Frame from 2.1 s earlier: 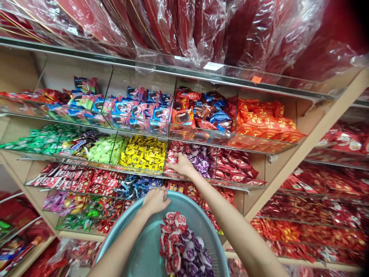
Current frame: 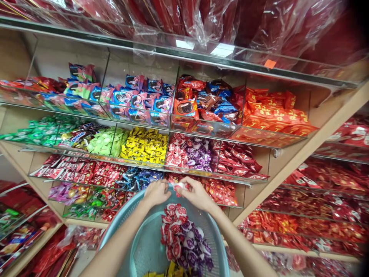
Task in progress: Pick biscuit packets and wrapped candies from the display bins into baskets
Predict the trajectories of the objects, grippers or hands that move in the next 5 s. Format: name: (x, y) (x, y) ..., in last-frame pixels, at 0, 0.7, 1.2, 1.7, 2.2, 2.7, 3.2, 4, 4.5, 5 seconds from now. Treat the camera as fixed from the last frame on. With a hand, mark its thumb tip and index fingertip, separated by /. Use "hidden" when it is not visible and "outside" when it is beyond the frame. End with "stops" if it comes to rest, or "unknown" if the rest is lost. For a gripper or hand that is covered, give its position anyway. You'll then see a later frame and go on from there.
light blue plastic basket: (163, 241) (163, 241) (162, 242) (162, 241) (162, 238) (162, 233) (162, 235) (163, 241) stops
handful of red-and-white candies: (180, 188) (177, 204) (175, 207) (175, 208) hidden hidden hidden hidden hidden hidden
handful of red-and-white candies: hidden hidden hidden hidden hidden (175, 145) (174, 147) (174, 149) (181, 152) (186, 203)
right hand: (179, 188)/(180, 187) (177, 204)/(179, 201) (173, 207)/(176, 203) (166, 223)/(165, 214) (176, 195)/(174, 190) (170, 150)/(176, 137) (169, 152)/(172, 141) (171, 152)/(172, 141) (179, 159)/(178, 144) (186, 209)/(183, 193)

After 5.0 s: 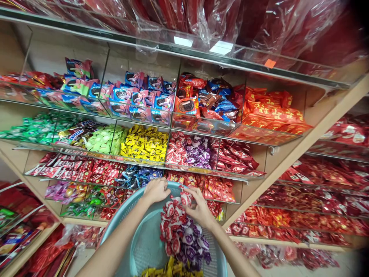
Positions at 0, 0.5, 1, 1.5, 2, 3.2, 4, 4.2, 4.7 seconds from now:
handful of red-and-white candies: (186, 199) (180, 206) (177, 206) (177, 206) hidden hidden hidden hidden hidden
handful of red-and-white candies: hidden hidden hidden hidden hidden (189, 159) (176, 214) (176, 210) hidden
right hand: (186, 205)/(183, 189) (184, 213)/(179, 198) (180, 210)/(176, 195) (180, 212)/(178, 195) (185, 180)/(182, 169) (184, 163)/(183, 154) (178, 223)/(174, 218) (177, 220)/(173, 211) (181, 149)/(180, 140)

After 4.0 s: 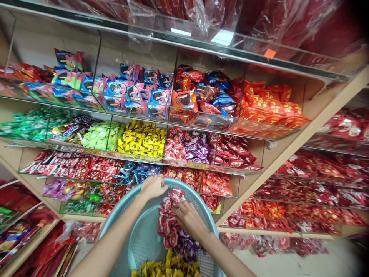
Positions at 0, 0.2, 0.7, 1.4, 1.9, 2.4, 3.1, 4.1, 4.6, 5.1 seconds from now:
light blue plastic basket: (160, 233) (161, 232) (159, 231) (159, 234) (160, 238) (159, 235) (162, 236) (166, 243) (186, 249) (217, 268)
small bunch of red-and-white candies: hidden hidden (178, 141) (182, 164) (175, 228) (184, 220) hidden hidden hidden hidden
left hand: (164, 185)/(161, 188) (165, 185)/(161, 188) (164, 185)/(161, 189) (165, 185)/(161, 189) (164, 186)/(160, 189) (164, 185)/(161, 189) (167, 188)/(164, 191) (175, 190)/(172, 188) (185, 196)/(181, 193) (200, 209)/(192, 202)
right hand: (177, 217)/(172, 213) (176, 214)/(171, 206) (179, 144)/(178, 136) (182, 168)/(179, 159) (175, 234)/(172, 224) (185, 219)/(185, 220) (201, 206)/(201, 207) (212, 223)/(211, 226) (230, 227)/(228, 229) (261, 237)/(258, 239)

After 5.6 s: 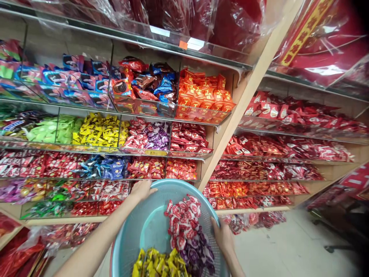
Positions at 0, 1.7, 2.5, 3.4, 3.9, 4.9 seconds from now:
light blue plastic basket: (168, 232) (153, 222) (151, 222) (151, 223) (153, 223) (145, 228)
left hand: (157, 189)/(151, 188) (147, 182)/(137, 184) (145, 182)/(136, 184) (145, 181)/(136, 184) (145, 182)/(136, 184) (135, 187)/(128, 188)
right hand: (214, 217)/(213, 220) (195, 208)/(200, 204) (157, 210)/(157, 205) (162, 217)/(159, 211) (168, 220)/(163, 213) (151, 203)/(152, 198)

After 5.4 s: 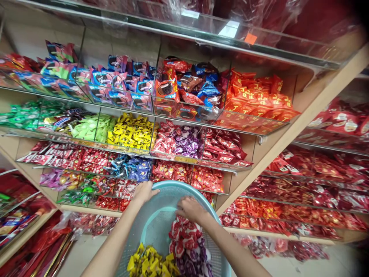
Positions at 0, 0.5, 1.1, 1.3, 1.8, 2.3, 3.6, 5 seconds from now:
light blue plastic basket: (170, 234) (168, 230) (168, 227) (168, 226) (170, 229) stops
small red snack packet: hidden hidden hidden (168, 175) (179, 173) (172, 207) (172, 211) (174, 212)
right hand: (176, 211)/(179, 210) (164, 180)/(164, 180) (165, 176)/(166, 180) (169, 170)/(168, 174) (180, 167)/(179, 171) (176, 198)/(177, 204) (179, 178)/(176, 164) (170, 179)/(169, 177)

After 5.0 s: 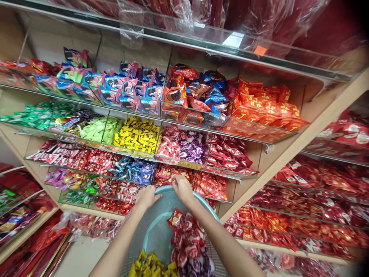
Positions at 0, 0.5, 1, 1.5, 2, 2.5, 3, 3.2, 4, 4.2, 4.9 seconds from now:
handful of red snack packets: hidden (164, 178) (163, 177) (174, 180) (184, 212) (181, 214) (177, 218) stops
right hand: (174, 183)/(173, 182) (156, 187)/(164, 179) (157, 184)/(164, 182) (162, 176)/(170, 182) (179, 210)/(182, 214) (178, 212)/(185, 214) (180, 188)/(185, 187) (175, 178)/(180, 178) unknown

